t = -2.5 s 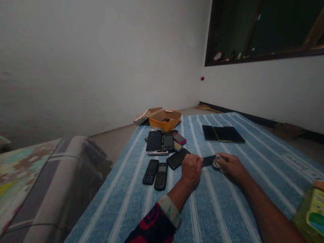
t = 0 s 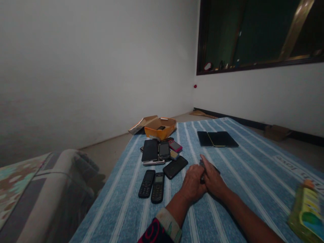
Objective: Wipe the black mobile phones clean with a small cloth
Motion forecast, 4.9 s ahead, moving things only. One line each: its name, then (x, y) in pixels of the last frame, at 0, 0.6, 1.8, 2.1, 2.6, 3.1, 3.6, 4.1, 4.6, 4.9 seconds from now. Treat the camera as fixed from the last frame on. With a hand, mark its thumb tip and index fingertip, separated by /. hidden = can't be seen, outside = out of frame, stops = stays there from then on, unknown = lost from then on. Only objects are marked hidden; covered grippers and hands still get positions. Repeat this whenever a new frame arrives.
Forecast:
black smartphone: (209, 170) hidden (206, 171) (204, 173) (205, 173) (203, 175) (202, 175) (202, 176) (201, 176) (204, 174)
small white cloth: hidden hidden (195, 172) (195, 171) (196, 171) (197, 171) (194, 168) (201, 167) (199, 167) (191, 175)
left hand: (208, 183)/(209, 177) (200, 176)/(204, 175) (197, 182)/(191, 164) (194, 186)/(191, 170) (195, 190)/(192, 173) stops
right hand: (204, 172)/(201, 155) (204, 173)/(196, 170) (195, 175)/(194, 177) (198, 176)/(194, 179) (195, 180)/(190, 184) (202, 177)/(193, 173) (199, 174)/(191, 174) (205, 174)/(197, 169) (205, 175)/(196, 171) (194, 183)/(185, 180)

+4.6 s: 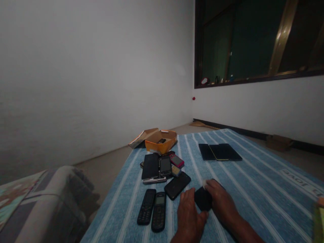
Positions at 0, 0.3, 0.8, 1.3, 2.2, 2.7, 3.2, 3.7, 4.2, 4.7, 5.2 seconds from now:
small white cloth: (205, 184) (196, 194) (196, 194) (195, 194) (196, 194) (196, 194) (195, 193) (207, 184) (202, 185) (208, 184) (204, 185)
left hand: (202, 213)/(195, 190) (202, 211)/(195, 191) (196, 213)/(192, 190) (196, 212)/(192, 190) (196, 213)/(192, 190) (198, 210)/(193, 189) (201, 208)/(192, 189) (202, 213)/(193, 189) (204, 211)/(195, 188) stops
right hand: (211, 193)/(201, 189) (200, 203)/(189, 200) (199, 205)/(193, 210) (198, 205)/(193, 211) (198, 205)/(191, 207) (199, 203)/(192, 208) (198, 199)/(192, 203) (212, 192)/(202, 189) (207, 193)/(199, 192) (212, 191)/(205, 188) (209, 192)/(202, 192)

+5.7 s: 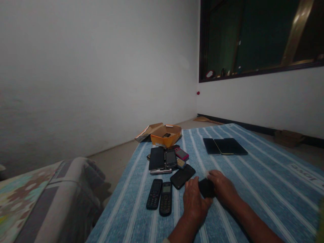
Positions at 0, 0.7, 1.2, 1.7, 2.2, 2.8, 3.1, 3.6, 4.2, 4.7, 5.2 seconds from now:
small white cloth: (208, 175) (201, 183) (199, 182) (199, 182) (199, 181) (201, 178) (205, 177) (210, 175) (214, 173) hidden hidden
left hand: (208, 201)/(197, 179) (206, 199)/(197, 179) (206, 197)/(197, 178) (203, 196)/(196, 178) (205, 196)/(198, 177) (207, 198)/(197, 178) stops
right hand: (213, 181)/(206, 181) (205, 189)/(200, 191) (201, 189)/(197, 192) (200, 187)/(196, 189) (199, 187)/(196, 187) (204, 184)/(201, 185) (205, 182)/(203, 184) (211, 181)/(208, 183) (219, 178)/(214, 180) (212, 183)/(208, 184) (219, 180)/(213, 180)

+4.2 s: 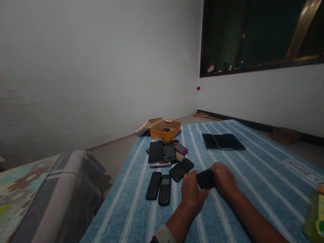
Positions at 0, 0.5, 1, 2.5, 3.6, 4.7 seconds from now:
small white cloth: (212, 167) hidden hidden (197, 176) (197, 172) (200, 179)
left hand: (205, 192)/(196, 171) (206, 191)/(198, 172) (205, 191)/(197, 171) (200, 189)/(197, 171) (202, 186)/(195, 171) (199, 188)/(196, 171)
right hand: (216, 172)/(211, 173) (209, 177)/(205, 177) (216, 174)/(210, 174) (198, 181)/(195, 184) (196, 178)/(193, 179) (203, 184)/(201, 190)

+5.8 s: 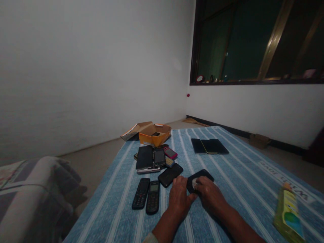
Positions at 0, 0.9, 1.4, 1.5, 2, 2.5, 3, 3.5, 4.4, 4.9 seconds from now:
small white cloth: (195, 183) (195, 182) (200, 179) (203, 177) (204, 179) (192, 185) (194, 186) (202, 180) (206, 175) (206, 175)
right hand: (198, 190)/(194, 193) (196, 189)/(192, 189) (202, 185)/(197, 185) (206, 183)/(200, 183) (207, 186)/(201, 186) (196, 194)/(189, 194) (197, 193)/(193, 196) (204, 187)/(200, 189) (211, 182)/(205, 183) (209, 181)/(205, 183)

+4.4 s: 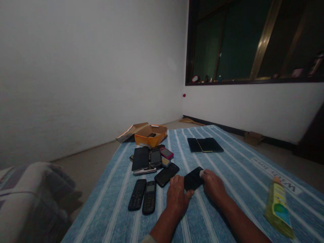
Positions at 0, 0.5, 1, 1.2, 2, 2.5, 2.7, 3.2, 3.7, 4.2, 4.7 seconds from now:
left hand: (190, 192)/(187, 184) (192, 193)/(189, 182) (191, 192)/(189, 180) (191, 192)/(189, 180) (187, 192)/(181, 172) stops
right hand: (207, 180)/(202, 181) (205, 179)/(201, 181) (202, 175)/(197, 176) (199, 172)/(195, 175) (187, 180)/(183, 184) (199, 174)/(195, 176) (199, 174)/(195, 176) (192, 177)/(188, 181) (191, 177)/(187, 180) (189, 178)/(184, 182) (197, 172)/(193, 175)

